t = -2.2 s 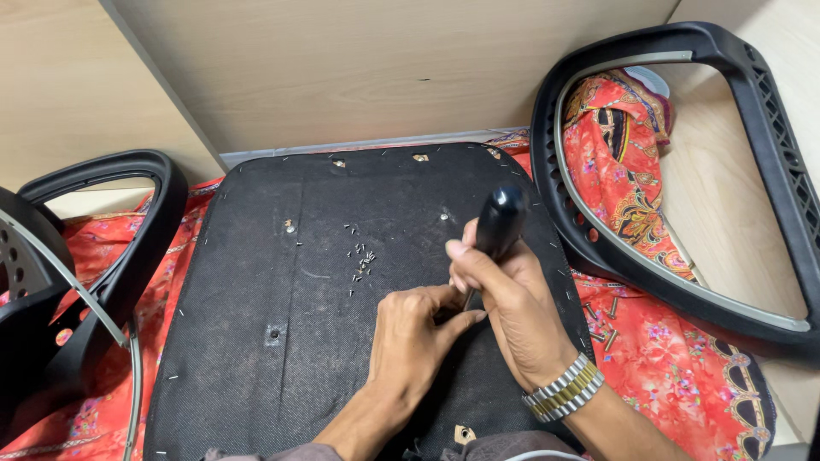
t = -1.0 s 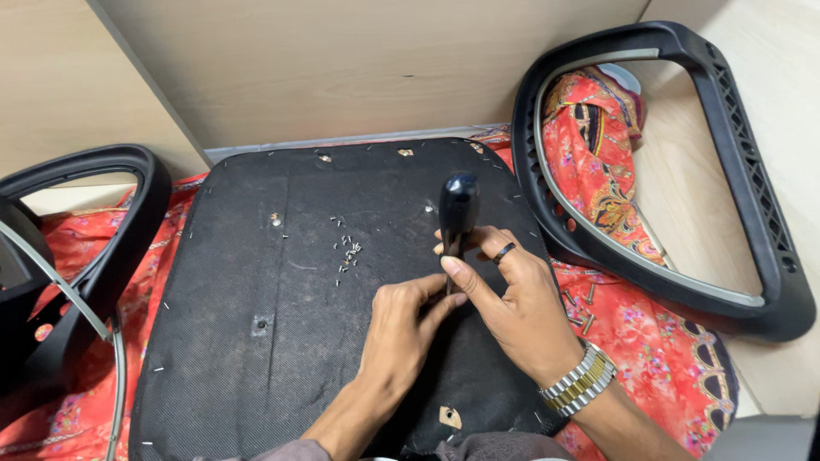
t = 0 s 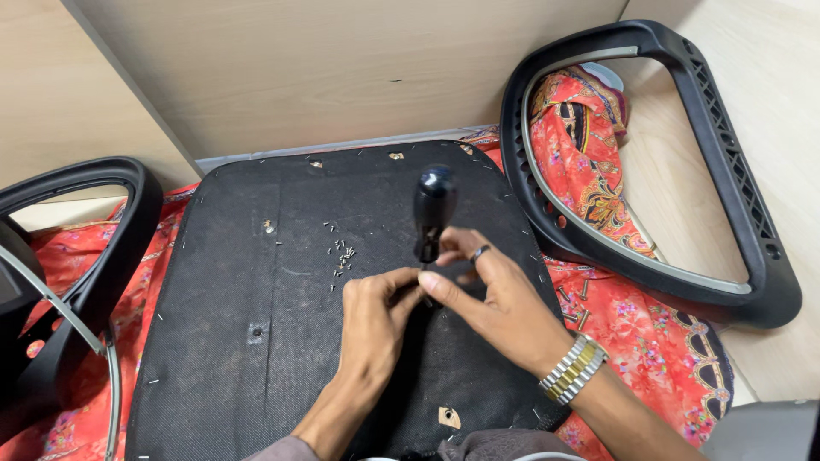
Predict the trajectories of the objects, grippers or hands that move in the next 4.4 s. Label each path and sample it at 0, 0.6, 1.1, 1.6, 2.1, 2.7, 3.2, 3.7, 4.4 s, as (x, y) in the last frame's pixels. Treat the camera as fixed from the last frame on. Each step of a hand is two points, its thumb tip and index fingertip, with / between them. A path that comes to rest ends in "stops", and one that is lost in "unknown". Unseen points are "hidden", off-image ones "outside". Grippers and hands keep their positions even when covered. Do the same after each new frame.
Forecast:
black-handled screwdriver: (430, 233) (336, 268) (307, 337) (304, 334) (303, 315) (443, 265) (479, 253) (507, 192) (475, 166)
long silver screw: (430, 305) (405, 311) (413, 311) (569, 308) hidden hidden hidden hidden hidden
left hand: (428, 282)/(429, 269) (394, 287)/(398, 280) (378, 309)/(377, 298) (380, 305)/(374, 296) (386, 304)/(384, 304) (412, 315)/(399, 340) (313, 283)/(318, 310) (362, 238)/(357, 237) (419, 219)/(420, 197)
right hand: (429, 281)/(436, 242) (399, 323)/(405, 301) (417, 314)/(421, 308) (575, 299)/(576, 297) (484, 342)/(482, 330) (427, 273)/(417, 282) (448, 258)/(443, 244) (486, 183)/(475, 189) (449, 163)/(447, 167)

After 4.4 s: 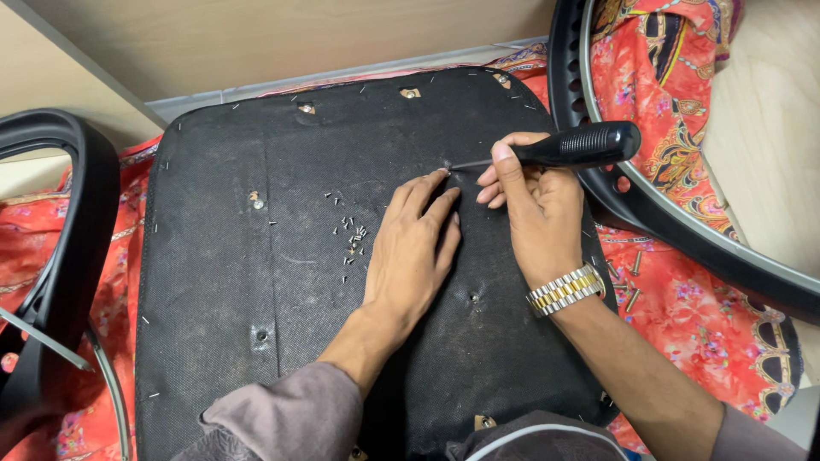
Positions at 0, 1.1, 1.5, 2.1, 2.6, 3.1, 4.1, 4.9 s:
black-handled screwdriver: (538, 152) (534, 102) (560, 120) (519, 112) (522, 110) (523, 110) (510, 100) (510, 104)
left hand: (454, 223)/(454, 191) (455, 235)/(454, 202) (449, 251)/(450, 215) (264, 252)/(251, 223) (286, 253)/(250, 216) (283, 249)/(250, 214) (285, 272)/(253, 230) (285, 272)/(252, 230)
right hand: (501, 149)/(494, 150) (503, 102)/(495, 130) (539, 116)/(517, 134) (491, 113)/(481, 132) (491, 111)/(479, 129) (488, 113)/(479, 130) (484, 110)/(481, 153) (481, 117)/(477, 165)

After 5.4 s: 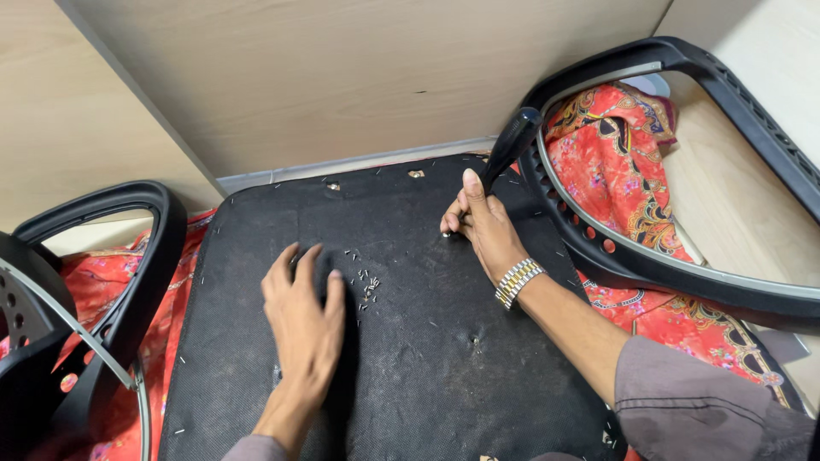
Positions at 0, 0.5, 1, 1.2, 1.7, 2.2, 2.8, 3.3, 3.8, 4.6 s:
black-handled screwdriver: (497, 163) (483, 180) (462, 183) (453, 174) (455, 185) (467, 185) (465, 184) (463, 186) (452, 191) (462, 186)
left hand: (336, 273)/(318, 246) (491, 206)/(478, 155) (476, 188)/(471, 157) (468, 177)/(467, 152) (455, 219)/(448, 209) (449, 232)/(449, 222) (450, 233)/(449, 224) (450, 234)/(448, 226) (452, 222)/(446, 228) (455, 219)/(450, 223)
right hand: (474, 173)/(465, 208) (458, 208)/(443, 216) (447, 234)/(445, 240) (488, 201)/(468, 181) (445, 160)/(458, 126) (470, 152)/(472, 133) (467, 147)/(470, 118) (464, 162)/(475, 115) (444, 173)/(452, 140) (467, 153)/(470, 124)

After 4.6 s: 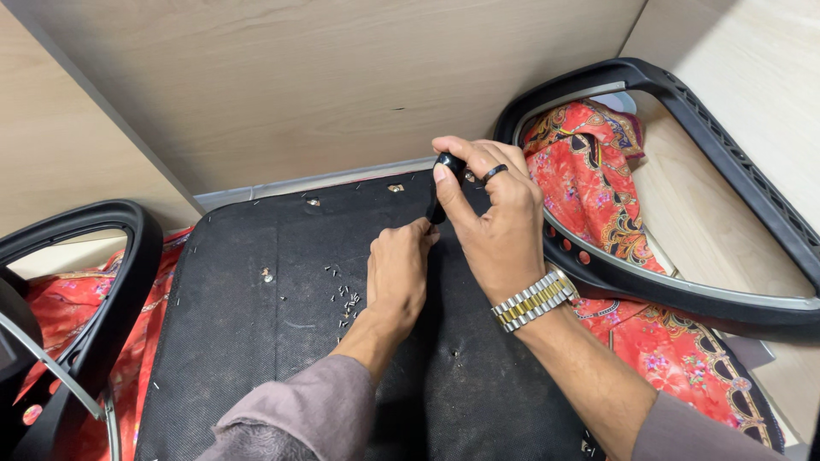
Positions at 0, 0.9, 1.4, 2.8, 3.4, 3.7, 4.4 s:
right hand: (440, 169)/(443, 142) (438, 177)/(451, 136) (424, 184)/(429, 150) (451, 173)/(439, 141) (443, 173)/(434, 143) (440, 165)/(433, 146) (447, 147)/(441, 129)

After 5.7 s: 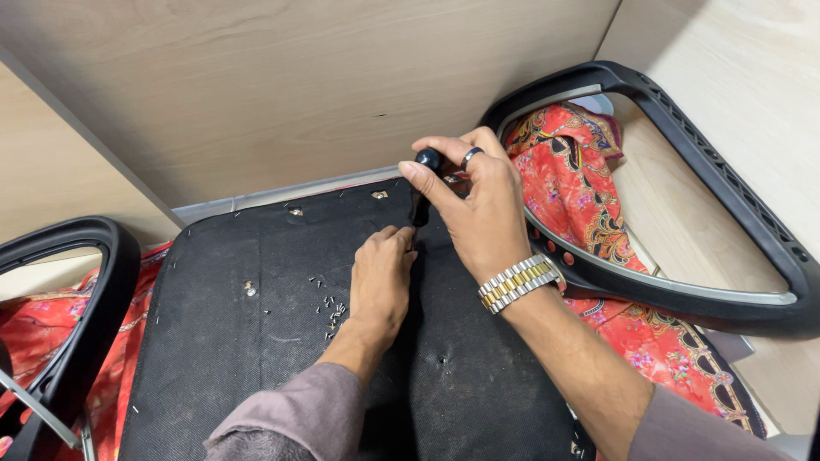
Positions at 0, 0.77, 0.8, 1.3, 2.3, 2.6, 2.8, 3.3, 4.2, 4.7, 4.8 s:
right hand: (406, 168)/(417, 147) (415, 164)/(411, 129) (417, 161)/(410, 129) (404, 178)/(412, 132) (394, 172)/(399, 141) (386, 174)/(398, 130) (400, 164)/(388, 127) (391, 162)/(381, 150) (378, 167)/(380, 150) (404, 155)/(411, 144) (401, 152)/(407, 141)

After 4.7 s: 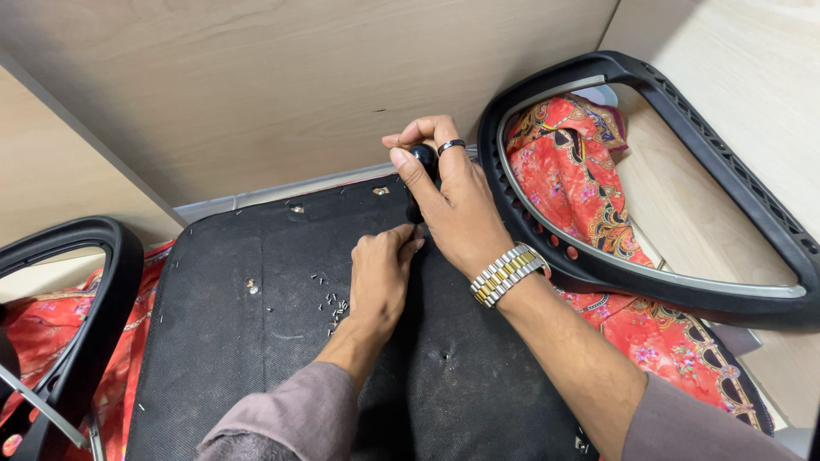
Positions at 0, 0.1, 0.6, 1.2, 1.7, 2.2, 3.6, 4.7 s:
left hand: (421, 239)/(415, 237) (419, 237)/(416, 235) (421, 243)/(411, 239) (412, 247)/(411, 242) (414, 231)/(411, 226) (426, 234)/(412, 231) (430, 212)/(403, 170) (424, 195)/(418, 178)
right hand: (401, 151)/(410, 140) (399, 148)/(405, 136) (409, 148)/(409, 142) (395, 153)/(401, 141) (413, 142)/(401, 130) (402, 142)/(399, 125) (415, 155)/(410, 134) (408, 180)/(410, 135)

